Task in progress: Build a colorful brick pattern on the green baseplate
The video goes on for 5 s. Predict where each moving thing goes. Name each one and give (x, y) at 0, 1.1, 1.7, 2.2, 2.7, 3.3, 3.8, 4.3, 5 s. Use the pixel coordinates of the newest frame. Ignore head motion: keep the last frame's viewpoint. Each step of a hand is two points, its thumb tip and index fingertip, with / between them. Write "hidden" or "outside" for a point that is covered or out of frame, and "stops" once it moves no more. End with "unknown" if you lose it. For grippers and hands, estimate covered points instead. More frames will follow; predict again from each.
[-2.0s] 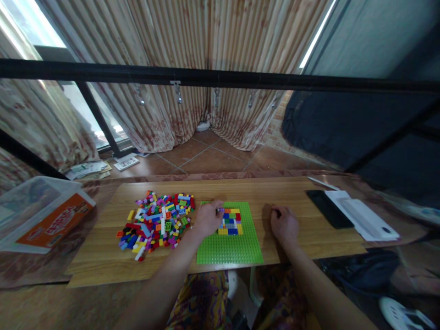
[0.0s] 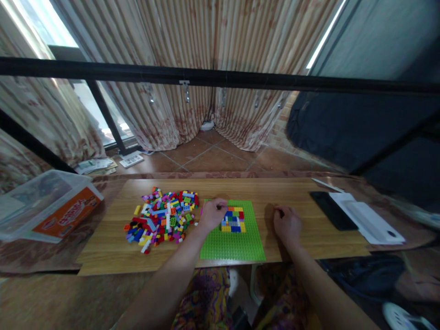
left hand: (224, 210)/(229, 205) (221, 212)/(224, 205) (200, 212)/(204, 211) (187, 219)/(191, 218) (155, 228)/(159, 225) (163, 232)/(167, 225) (171, 219)/(174, 212) (190, 211)/(193, 206) (158, 208)/(161, 202)

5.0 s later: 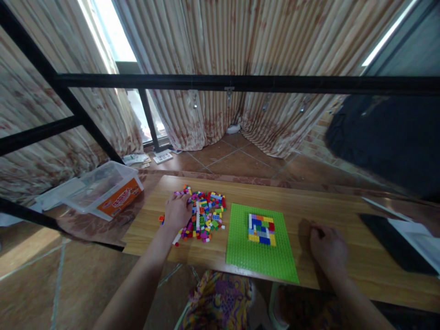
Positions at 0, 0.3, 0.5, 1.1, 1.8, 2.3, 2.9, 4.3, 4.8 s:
left hand: (189, 204)/(190, 198) (188, 201)/(192, 199) (190, 199)/(194, 195) (204, 210)/(200, 208) (185, 208)/(190, 202) (188, 211)/(193, 201) (194, 204)/(199, 196) (211, 205)/(207, 203) (217, 218)/(213, 214)

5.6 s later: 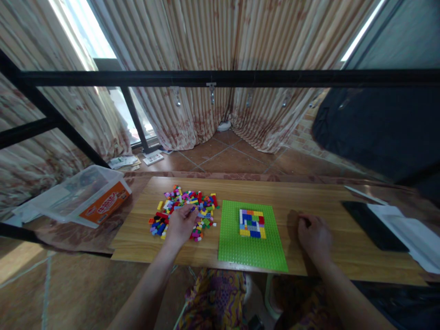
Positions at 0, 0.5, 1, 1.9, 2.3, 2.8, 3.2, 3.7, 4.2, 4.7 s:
left hand: (201, 211)/(200, 210) (200, 211)/(197, 203) (203, 218)/(198, 213) (202, 210)/(201, 210) (199, 210)/(200, 215) (202, 205)/(203, 212) (199, 207)/(201, 208) (200, 215)/(197, 213) (204, 216)/(201, 221) (196, 207)/(199, 206)

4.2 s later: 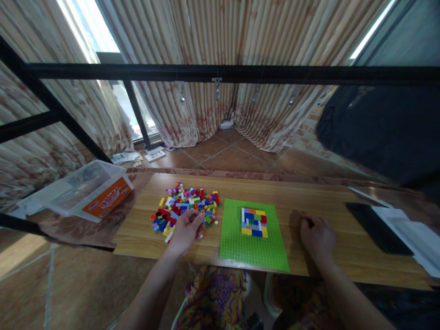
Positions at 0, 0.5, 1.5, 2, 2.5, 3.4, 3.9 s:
small green brick: hidden hidden hidden (210, 205) (225, 211) (258, 221) hidden
left hand: (206, 213)/(203, 219) (198, 204)/(201, 203) (209, 207)/(211, 206) (209, 207)/(210, 203) (207, 204)/(209, 202) (255, 227)/(260, 225) (262, 224)/(263, 225)

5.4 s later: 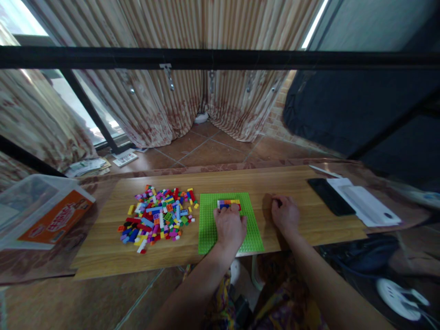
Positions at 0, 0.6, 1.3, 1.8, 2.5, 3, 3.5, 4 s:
left hand: (244, 217)/(239, 211) (242, 220)/(238, 213) (240, 226)/(240, 213) (235, 225)/(239, 213) (201, 253)/(207, 243) (165, 248)/(167, 244) (164, 227)/(162, 219) (170, 217)/(171, 214)

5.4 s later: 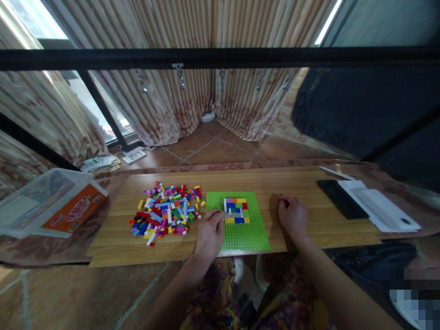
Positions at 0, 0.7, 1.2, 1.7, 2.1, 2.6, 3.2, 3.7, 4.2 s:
lime green brick: (221, 215) (216, 216) (212, 216) (212, 216) hidden hidden hidden hidden hidden
light blue brick: (185, 208) (185, 208) (185, 207) (205, 212) (227, 212) stops
left hand: (222, 218)/(228, 214) (208, 224)/(214, 218) (186, 212)/(180, 204) (203, 217)/(205, 212) (227, 217)/(226, 218) (229, 216)/(225, 211) stops

